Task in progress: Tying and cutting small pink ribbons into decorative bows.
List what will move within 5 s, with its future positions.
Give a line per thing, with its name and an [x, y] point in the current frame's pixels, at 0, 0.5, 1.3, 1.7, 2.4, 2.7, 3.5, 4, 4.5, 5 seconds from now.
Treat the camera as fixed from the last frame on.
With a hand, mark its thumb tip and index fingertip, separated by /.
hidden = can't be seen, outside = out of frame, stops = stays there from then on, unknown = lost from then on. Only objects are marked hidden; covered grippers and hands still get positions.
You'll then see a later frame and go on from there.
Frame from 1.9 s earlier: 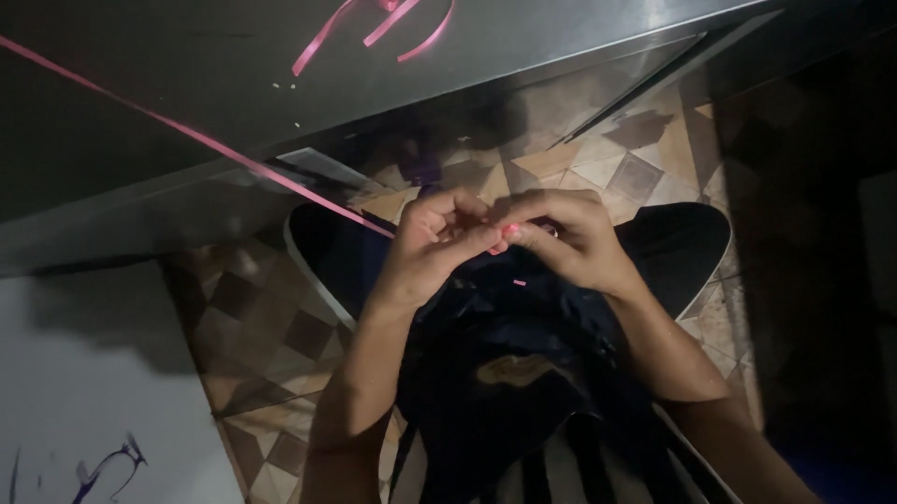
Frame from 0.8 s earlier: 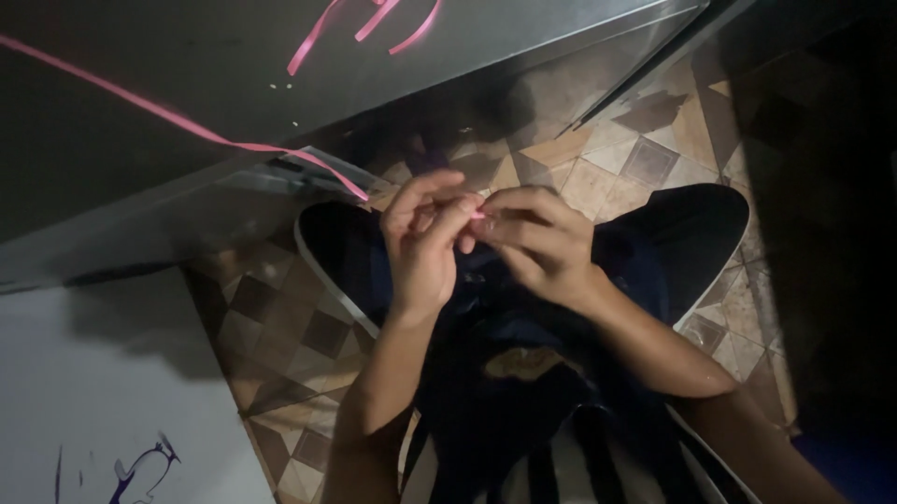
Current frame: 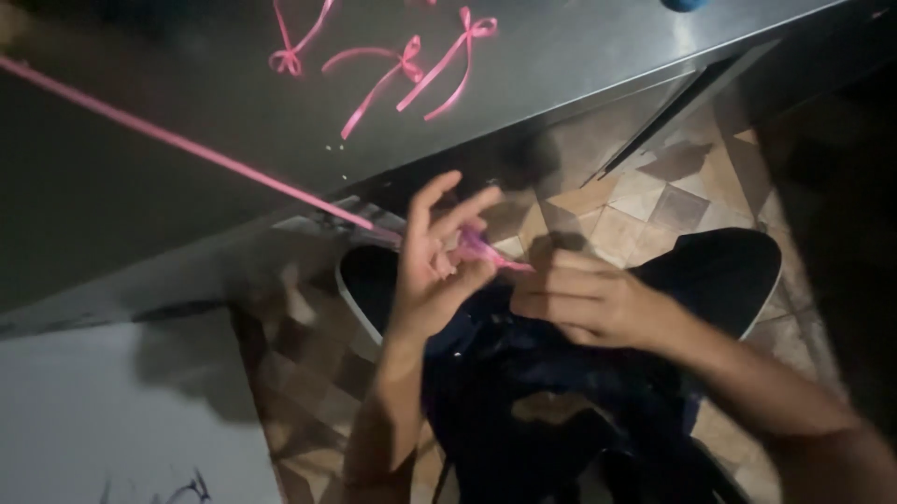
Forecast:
long pink ribbon: [252, 174] [257, 190] [270, 192] [258, 193] [262, 189] [271, 193] [292, 214] [282, 219] stops
pink ribbon bow: [486, 253] [491, 242] [486, 269] [471, 260] [507, 250] [520, 243] [548, 223] [532, 228] [510, 233] [508, 229]
left hand: [495, 255]/[460, 181] [492, 248]/[493, 237] [489, 262]/[484, 253] [492, 251]/[489, 244] [500, 251]/[500, 243] [502, 249]/[499, 237] [470, 262]/[466, 255] [509, 251]/[497, 226] [512, 238]/[518, 231] [507, 233]/[518, 227]
right hand: [536, 307]/[518, 303] [546, 278]/[527, 262] [514, 270]/[522, 225] [503, 285]/[510, 275] [506, 290]/[508, 251] [519, 249]/[515, 233] [543, 232]/[542, 221] [525, 242]/[518, 220] [527, 243]/[536, 190] [520, 254]/[533, 203]

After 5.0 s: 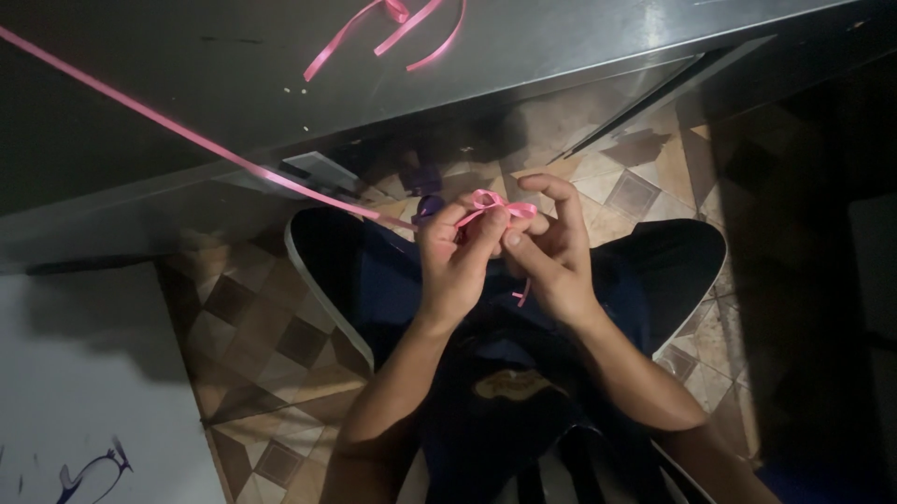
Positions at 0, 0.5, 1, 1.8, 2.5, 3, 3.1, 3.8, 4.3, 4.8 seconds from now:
long pink ribbon: [245, 164] [249, 170] [249, 166] [245, 169] [245, 172] [248, 174] [249, 175] [252, 159] [230, 150] [152, 118]
pink ribbon bow: [499, 207] [510, 214] [514, 251] [524, 204] [534, 195] [540, 189] [543, 188] [562, 166] [622, 36] outside
blue-handled scissors: [701, 6] [701, 6] [701, 6] [701, 6] [701, 6] [701, 6] [701, 6] [701, 6] [701, 6] outside
left hand: [500, 211]/[510, 206] [489, 212]/[503, 199] [504, 238]/[508, 231] [501, 213]/[516, 221] [513, 219]/[514, 223] [512, 218]/[516, 219] [514, 221]/[514, 224] [501, 228]/[507, 237] [486, 138]/[481, 142] [479, 79]/[473, 89]
right hand: [509, 235]/[527, 183] [526, 217]/[520, 203] [508, 249]/[501, 229] [528, 195]/[525, 186] [533, 182]/[540, 170] [542, 173]/[550, 163] [544, 173]/[550, 163] [578, 140]/[580, 134] outside outside

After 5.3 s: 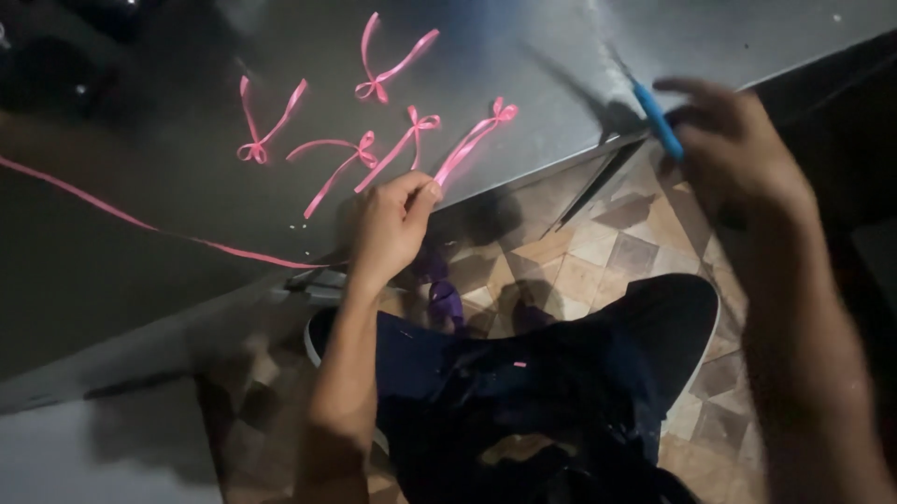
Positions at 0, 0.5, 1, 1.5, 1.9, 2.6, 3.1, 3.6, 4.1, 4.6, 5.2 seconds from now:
long pink ribbon: [189, 238] [191, 242] [138, 237] [113, 218] [93, 197] [303, 206] [404, 214] [330, 249] [317, 283] [320, 295] [322, 273]
pink ribbon bow: [491, 122] [484, 145] [408, 174] [373, 275] [327, 30] [282, 71] [282, 71] [282, 71] hidden hidden hidden
blue-handled scissors: [646, 101] [479, 241] [430, 242] [386, 243] [464, 63] [403, 108] [403, 108] [403, 108] hidden hidden hidden
pink ribbon bow: hidden hidden hidden hidden hidden hidden hidden hidden [532, 309] [527, 311] [510, 303]
left hand: [438, 188]/[438, 191] [438, 192]/[445, 209] [414, 182]/[425, 201] [407, 167]/[415, 181] [335, 27]/[352, 50] [570, 369]/[569, 354] [515, 369]/[497, 329] [577, 365]/[578, 334] [509, 302]/[518, 325] [501, 305]/[509, 319] [482, 303]/[496, 300]
right hand: [658, 143]/[655, 98] [501, 275]/[483, 237] [480, 254]/[472, 249] [474, 229]/[454, 227] [546, 55]/[563, 7] [487, 275]/[485, 292] [666, 322]/[658, 324] [601, 355]/[592, 341] [549, 311]/[546, 317] [554, 310]/[555, 316] [551, 267]/[538, 284]

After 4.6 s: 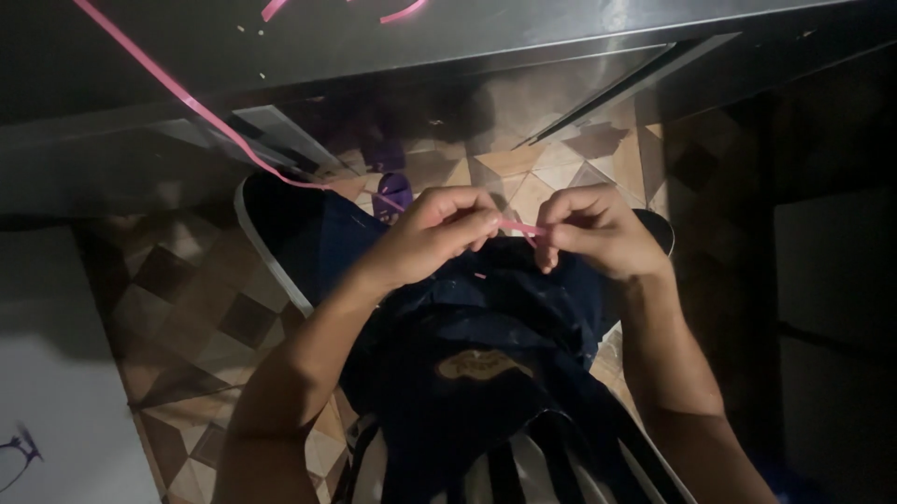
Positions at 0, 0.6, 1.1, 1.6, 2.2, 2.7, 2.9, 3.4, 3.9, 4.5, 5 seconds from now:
long pink ribbon: [252, 154] [259, 123] [244, 138] [238, 110] [218, 141] [195, 140] [195, 135] [200, 146] stops
pink ribbon bow: [520, 228] [507, 217] [502, 220] [508, 219] [488, 217] [473, 216] [468, 216] [491, 219] [475, 192] [482, 182] [498, 185]
left hand: [494, 217]/[496, 234] [478, 211]/[494, 210] [495, 223]/[496, 195] [497, 229]/[512, 216] [478, 210]/[486, 194] [473, 182]/[463, 150] [468, 174]/[442, 143] [487, 188]/[462, 166] [493, 202]/[492, 189] [480, 181]/[478, 177] [482, 184]/[483, 179]
right hand: [551, 234]/[548, 240] [563, 183]/[540, 200] [509, 224]/[512, 194] [507, 216]/[501, 212] [485, 222]/[487, 207] [475, 240]/[476, 230] [468, 260]/[470, 253] [509, 242]/[507, 199] [496, 209]/[504, 183] [481, 228]/[495, 231] [493, 235]/[504, 207]

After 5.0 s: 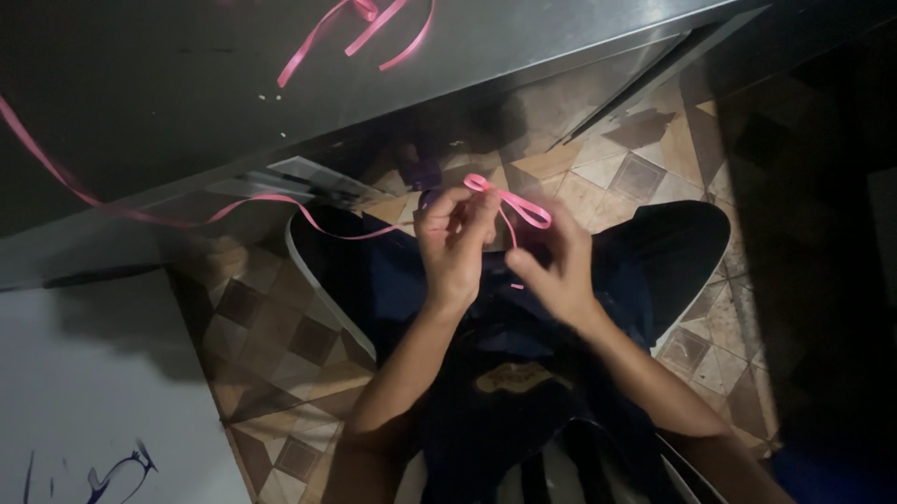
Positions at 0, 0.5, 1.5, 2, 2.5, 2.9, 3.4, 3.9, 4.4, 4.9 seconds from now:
pink ribbon bow: [505, 197] [529, 198] [535, 203] [529, 209] [534, 227] [541, 217] [553, 194] [562, 185] [566, 184] [547, 188]
left hand: [488, 199]/[490, 193] [510, 212]/[519, 200] [506, 217]/[499, 184] [509, 204]/[514, 184] [507, 213]/[508, 182] [509, 220]/[510, 210] [516, 206]/[528, 220] [514, 202]/[533, 205] [526, 216]/[529, 232] [541, 199]/[547, 181]
right hand: [505, 247]/[514, 218] [522, 206]/[519, 192] [530, 210]/[527, 200] [543, 206]/[538, 192] [533, 229]/[527, 210] [539, 216]/[528, 196] [555, 189]/[550, 174] [563, 181]/[561, 162] [565, 175]/[569, 157] [547, 181]/[561, 180]

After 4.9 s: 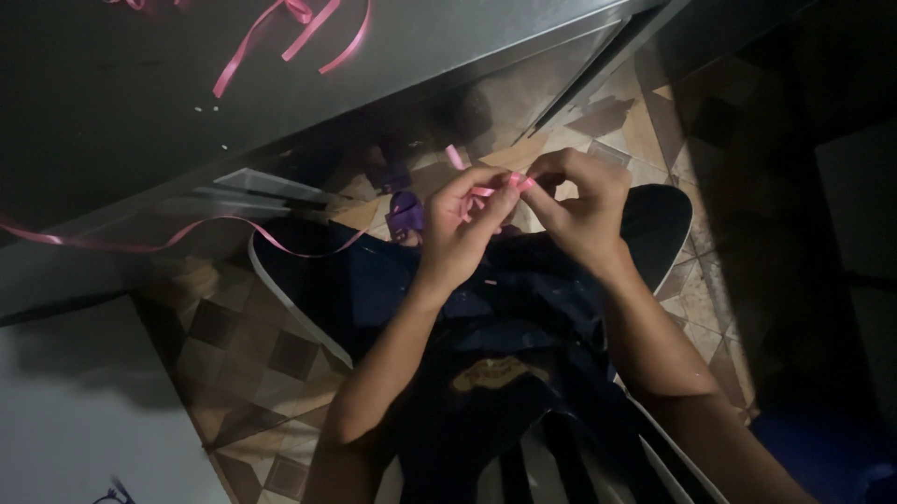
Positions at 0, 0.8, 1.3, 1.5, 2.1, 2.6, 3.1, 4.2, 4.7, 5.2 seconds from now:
pink ribbon bow: [517, 182] [512, 187] [505, 182] [502, 184] [511, 183] [515, 180] [516, 175] [503, 204] [515, 181] [552, 145]
left hand: [511, 193]/[516, 175] [490, 183]/[498, 176] [474, 172]/[478, 166] [468, 172]/[475, 170] [482, 180]/[481, 168] [497, 187]/[466, 163] [474, 186]/[439, 171] [490, 189]/[498, 180] [505, 199]/[515, 194] [503, 214]/[495, 234]
right hand: [517, 175]/[531, 173] [521, 192]/[526, 166] [528, 184]/[530, 180] [529, 188]/[534, 186] [524, 184]/[527, 171] [510, 185]/[529, 142] [515, 181]/[545, 136] [507, 203]/[501, 182] [528, 176]/[517, 162] [559, 126]/[566, 112]

